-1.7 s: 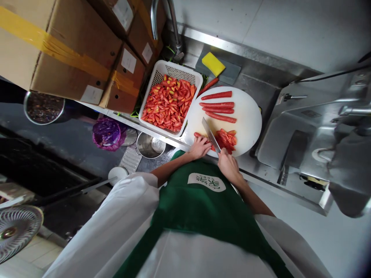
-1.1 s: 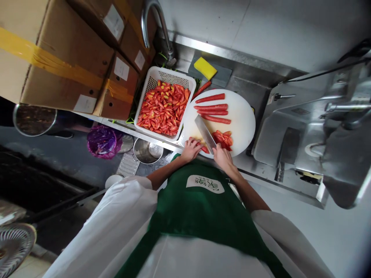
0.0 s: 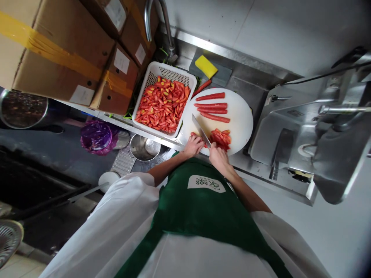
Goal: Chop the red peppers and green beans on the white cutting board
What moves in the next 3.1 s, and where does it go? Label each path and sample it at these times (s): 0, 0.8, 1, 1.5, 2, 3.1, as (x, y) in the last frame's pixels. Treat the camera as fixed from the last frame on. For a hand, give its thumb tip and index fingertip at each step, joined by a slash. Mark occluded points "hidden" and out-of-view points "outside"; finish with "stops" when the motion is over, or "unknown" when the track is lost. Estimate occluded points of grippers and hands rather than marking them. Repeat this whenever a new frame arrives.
right hand: (211, 148)/(213, 145) (213, 150)/(215, 149) (213, 154)/(216, 153) (212, 147)/(215, 146) (210, 149)/(211, 147) (215, 152)/(217, 150)

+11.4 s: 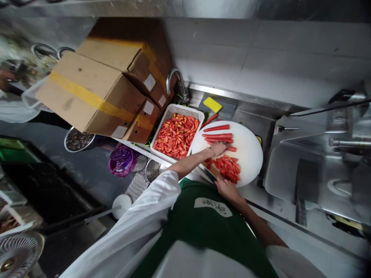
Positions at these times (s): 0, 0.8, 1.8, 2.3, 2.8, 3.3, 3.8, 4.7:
steel cleaver: (208, 173) (216, 159) (206, 154) (211, 157) (207, 157) (207, 154) (200, 155) (207, 158)
red pepper strip: hidden (203, 159) (201, 163) (203, 164) (203, 165) (204, 166) (203, 168) (206, 167)
right hand: (216, 182)/(217, 181) (224, 176)/(227, 175) (216, 173)/(218, 172) (220, 173)/(223, 173) (216, 173)/(219, 171) (215, 169)/(218, 168) (211, 172)/(213, 171) (216, 175)/(219, 174)

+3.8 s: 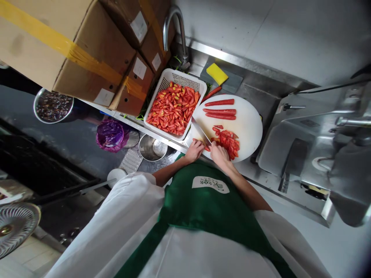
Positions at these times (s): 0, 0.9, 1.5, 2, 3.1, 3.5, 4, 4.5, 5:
steel cleaver: (202, 131) (208, 135) (203, 132) (205, 133) (203, 131) (202, 146) (206, 142) (207, 146) (217, 144)
left hand: (205, 149)/(207, 148) (209, 148)/(211, 147) (204, 148)/(206, 145) (208, 148)/(209, 147) (206, 145)/(207, 145) (215, 106)/(218, 104) (222, 123)/(230, 111) (232, 127)/(235, 125) (230, 124)/(237, 115)
right hand: (212, 149)/(214, 148) (216, 152)/(219, 151) (212, 148)/(214, 148) (214, 150)/(215, 149) (212, 148)/(214, 148) (213, 155)/(215, 155) (214, 154)/(215, 154) (214, 154)/(215, 154) (219, 152)/(221, 151)

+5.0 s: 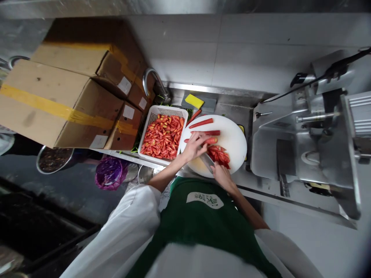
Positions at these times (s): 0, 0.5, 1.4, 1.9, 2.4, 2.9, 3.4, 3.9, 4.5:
steel cleaver: (206, 161) (201, 151) (193, 153) (200, 152) (193, 154) (195, 154) (189, 153) (196, 157) (191, 152)
red pepper strip: (201, 141) (194, 159) (193, 164) (195, 162) (195, 162) (196, 164) (193, 163) (197, 165) (194, 163)
left hand: (207, 142)/(211, 133) (198, 164)/(201, 162) (197, 167)/(200, 165) (198, 168)/(200, 165) (199, 169)/(201, 166) (198, 169)/(200, 166) (196, 170)/(199, 167) (198, 168)/(202, 166) (194, 165)/(196, 163)
right hand: (210, 168)/(212, 167) (211, 167)/(214, 166) (203, 166)/(206, 165) (210, 166)/(214, 163) (204, 168)/(207, 167) (207, 169)/(210, 167) (201, 169)/(204, 168) (206, 171)/(209, 170) (201, 166)/(204, 165)

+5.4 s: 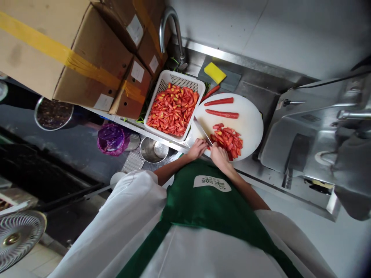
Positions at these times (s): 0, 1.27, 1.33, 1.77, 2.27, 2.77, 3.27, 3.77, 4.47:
steel cleaver: (203, 131) (206, 128) (203, 128) (208, 127) (205, 147) (215, 134) (210, 135) (206, 131) (201, 128)
red pepper strip: (223, 114) (223, 114) (223, 114) (223, 114) (224, 113) (204, 132) (200, 134) (197, 137) (195, 139)
left hand: (207, 147)/(209, 145) (204, 140)/(205, 140) (205, 142)/(206, 141) (194, 126)/(194, 127) (229, 108)/(228, 109) (202, 134)/(210, 132) (208, 143)/(209, 141) (205, 147)/(209, 144) (203, 147)/(205, 143)
right hand: (212, 148)/(214, 147) (214, 146)/(216, 146) (212, 146)/(214, 145) (218, 145)/(221, 145) (214, 156)/(217, 156) (223, 149)/(225, 148) (221, 153)/(222, 151) (215, 148)/(216, 147) (211, 146)/(213, 145)

